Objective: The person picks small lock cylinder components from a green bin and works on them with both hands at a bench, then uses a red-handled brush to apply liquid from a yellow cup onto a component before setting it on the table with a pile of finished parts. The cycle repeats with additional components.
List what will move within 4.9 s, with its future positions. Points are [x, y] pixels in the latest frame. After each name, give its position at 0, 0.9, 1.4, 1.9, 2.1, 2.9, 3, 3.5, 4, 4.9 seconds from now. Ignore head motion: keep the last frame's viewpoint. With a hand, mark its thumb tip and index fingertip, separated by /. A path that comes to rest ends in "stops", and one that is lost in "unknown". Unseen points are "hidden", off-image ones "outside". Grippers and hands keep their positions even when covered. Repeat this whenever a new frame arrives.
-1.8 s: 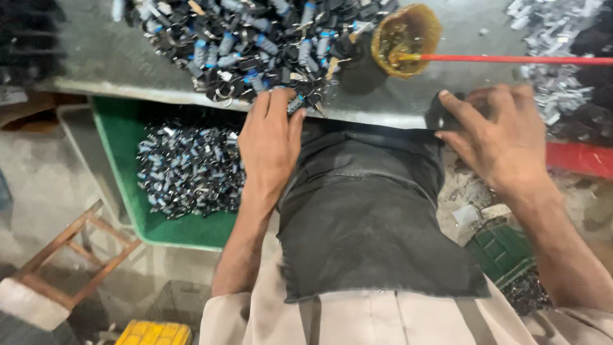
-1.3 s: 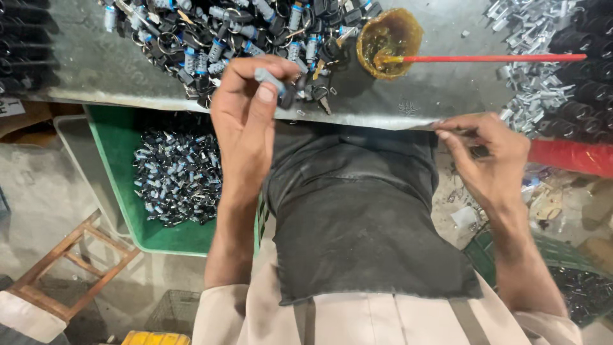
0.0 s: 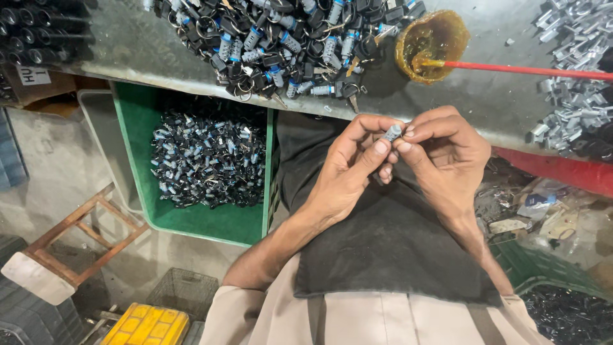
red-handled brush: [517, 70] [515, 78] [533, 77] [521, 78] [521, 78] [521, 78] [521, 78] [521, 78] [521, 78] [543, 85]
grey and blue lock cylinder with keys: [392, 134] [397, 85] [397, 89] hidden hidden hidden hidden hidden hidden hidden
grey and blue lock cylinder with keys: [323, 90] [323, 90] [323, 90] [323, 90] [323, 90] [323, 90] [315, 103] [374, 132] [381, 139] [396, 82]
left hand: [385, 143]/[396, 131] [379, 95]/[393, 91] [371, 101]/[391, 94] [250, 155]/[250, 144] [317, 113]/[316, 96] [316, 117]/[306, 96] [316, 116]/[308, 100] [359, 130]/[367, 121] [370, 148]/[376, 133] [374, 90]/[387, 85]
right hand: [402, 142]/[415, 138] [525, 83]/[532, 79] [544, 83]/[544, 71] [437, 131]/[441, 107] [408, 135]/[413, 106] [428, 131]/[432, 145] [427, 131]/[432, 144] [392, 145]/[401, 141] [388, 146]/[399, 140] [542, 89]/[542, 82]

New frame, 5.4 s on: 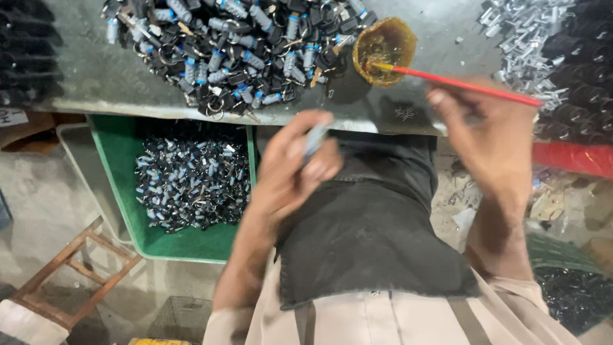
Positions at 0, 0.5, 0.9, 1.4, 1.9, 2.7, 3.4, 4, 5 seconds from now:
grey and blue lock cylinder with keys: [272, 98] [272, 98] [272, 98] [272, 98] [272, 98] [277, 109] [282, 121] [343, 146] [348, 142]
left hand: [290, 148]/[320, 125] [280, 149]/[279, 139] [322, 156]/[321, 147] [353, 154]/[355, 143] [374, 143]/[374, 138] [301, 107]/[296, 93] [281, 123]/[273, 113] [348, 148]/[357, 141] [340, 146]/[353, 134]
right hand: [436, 98]/[439, 87] [386, 142]/[386, 116] [394, 139]/[398, 112] [387, 138]/[383, 129] [387, 142]/[393, 135] [422, 126]/[429, 133] [380, 146]/[386, 141] [372, 140]/[375, 131] [358, 150]/[369, 143]

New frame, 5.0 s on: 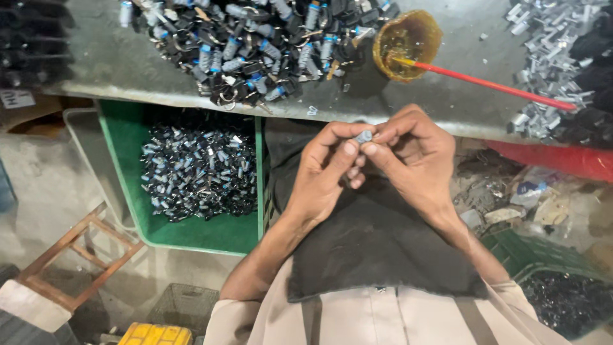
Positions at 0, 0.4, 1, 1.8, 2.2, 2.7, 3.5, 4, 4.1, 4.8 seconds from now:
red-handled brush: [483, 83] [480, 78] [488, 71] [474, 87] [474, 87] [474, 87] [475, 90] [505, 85] [511, 75] [486, 79]
grey and blue lock cylinder with keys: [362, 138] [373, 101] [370, 90] hidden hidden hidden hidden hidden hidden hidden
grey and blue lock cylinder with keys: hidden hidden hidden hidden [350, 96] [358, 141] [368, 123] [376, 81] [374, 84] hidden
left hand: [354, 141]/[368, 130] [355, 109]/[366, 102] [344, 106]/[366, 94] unknown
right hand: [371, 146]/[383, 140] [479, 77]/[485, 72] [483, 78]/[481, 69] [395, 144]/[400, 138] [395, 137]/[404, 132] [369, 149]/[378, 143] [445, 114]/[478, 89] [519, 86]/[514, 78] [505, 79]/[504, 66] [392, 138]/[398, 116]

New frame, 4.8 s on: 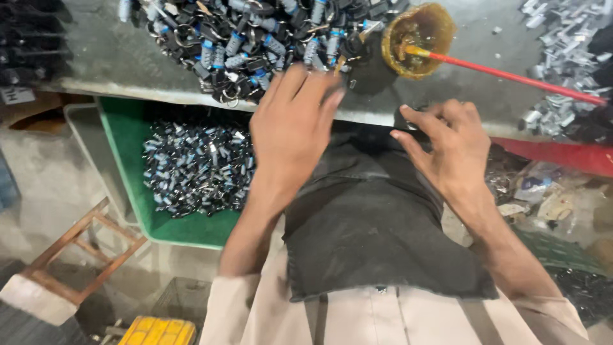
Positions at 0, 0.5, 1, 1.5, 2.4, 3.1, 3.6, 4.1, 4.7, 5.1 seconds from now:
red-handled brush: [505, 76] [505, 76] [505, 76] [505, 76] [505, 76] [527, 81] [514, 69] [507, 71] stops
grey and blue lock cylinder with keys: hidden hidden hidden [362, 133] [373, 143] [379, 70] [364, 104] hidden hidden hidden
grey and blue lock cylinder with keys: hidden hidden hidden hidden hidden hidden hidden hidden [304, 93] [369, 131]
left hand: [329, 102]/[322, 88] [352, 78]/[344, 59] [352, 61]/[349, 44] [356, 140]/[366, 122] [363, 148]/[376, 136] [360, 82]/[378, 74] [338, 119]/[360, 105] [287, 130]/[307, 110] [301, 98]/[316, 87] [365, 142]/[371, 122]
right hand: [399, 135]/[406, 112] [402, 136]/[413, 133] [416, 138]/[426, 144] [383, 145]/[394, 138] [383, 151]/[396, 146] [535, 84]/[533, 77] [508, 81]/[502, 73] [406, 126]/[409, 103] [400, 141]/[404, 132] [383, 141]/[394, 134]

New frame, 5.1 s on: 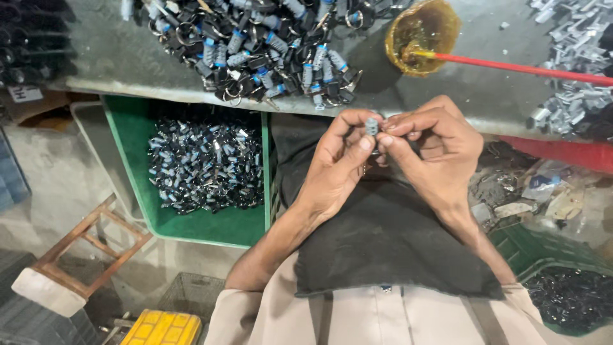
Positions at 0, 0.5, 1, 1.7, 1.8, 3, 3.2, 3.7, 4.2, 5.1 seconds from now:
red-handled brush: [513, 67] [513, 67] [523, 74] [515, 55] [515, 55] [515, 55] [515, 55] [515, 55] [536, 78] [515, 71]
grey and blue lock cylinder with keys: [372, 128] [377, 138] [380, 75] [308, 169] hidden hidden hidden hidden hidden hidden
grey and blue lock cylinder with keys: hidden hidden hidden hidden hidden [366, 135] [370, 135] [374, 136] [381, 73] hidden
left hand: [367, 140]/[374, 119] [367, 140]/[383, 127] [363, 94]/[377, 85] [295, 171]/[305, 161] [256, 177]/[258, 168] [359, 146]/[371, 127] [365, 146]/[374, 129] [360, 149]/[374, 132] [362, 87]/[378, 79] [284, 122]/[292, 110]
right hand: [386, 139]/[396, 132] [384, 144]/[405, 122] [509, 69]/[512, 65] [434, 117]/[440, 95] [419, 136]/[423, 109] [383, 143]/[394, 136] [381, 145]/[390, 138] [419, 136]/[446, 95] [555, 80]/[554, 69] [425, 136]/[423, 113]

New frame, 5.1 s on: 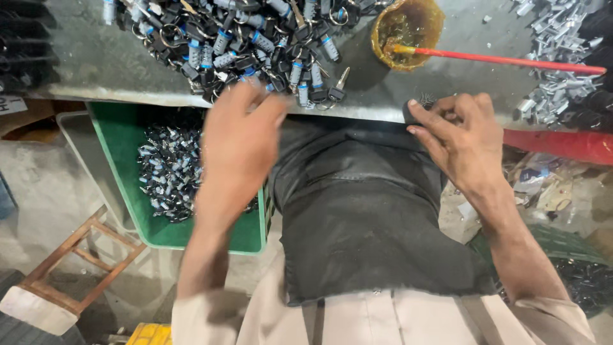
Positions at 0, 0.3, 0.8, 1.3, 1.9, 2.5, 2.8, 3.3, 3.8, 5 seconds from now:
red-handled brush: [498, 60] [498, 60] [498, 60] [498, 60] [498, 60] [498, 60] [498, 60] [520, 72] [515, 57] [498, 55]
grey and blue lock cylinder with keys: [329, 48] [348, 77] [379, 124] [367, 125] [377, 116] [382, 126] [376, 114] [370, 69] [374, 74] hidden
left hand: [273, 122]/[281, 110] [336, 46]/[340, 32] [381, 126]/[391, 132] [388, 132]/[387, 135] [379, 128]/[390, 105] [375, 134]/[389, 118] [361, 128]/[372, 110] [349, 77]/[368, 71] [348, 88]/[367, 80] [356, 131]/[362, 109]
right hand: [415, 131]/[412, 109] [415, 125]/[409, 114] [411, 134]/[420, 126] [394, 139]/[403, 132] [407, 130]/[418, 122] [390, 137]/[405, 132] [452, 105]/[473, 74] [550, 77]/[542, 73] [520, 63]/[519, 54] [392, 124]/[401, 117]

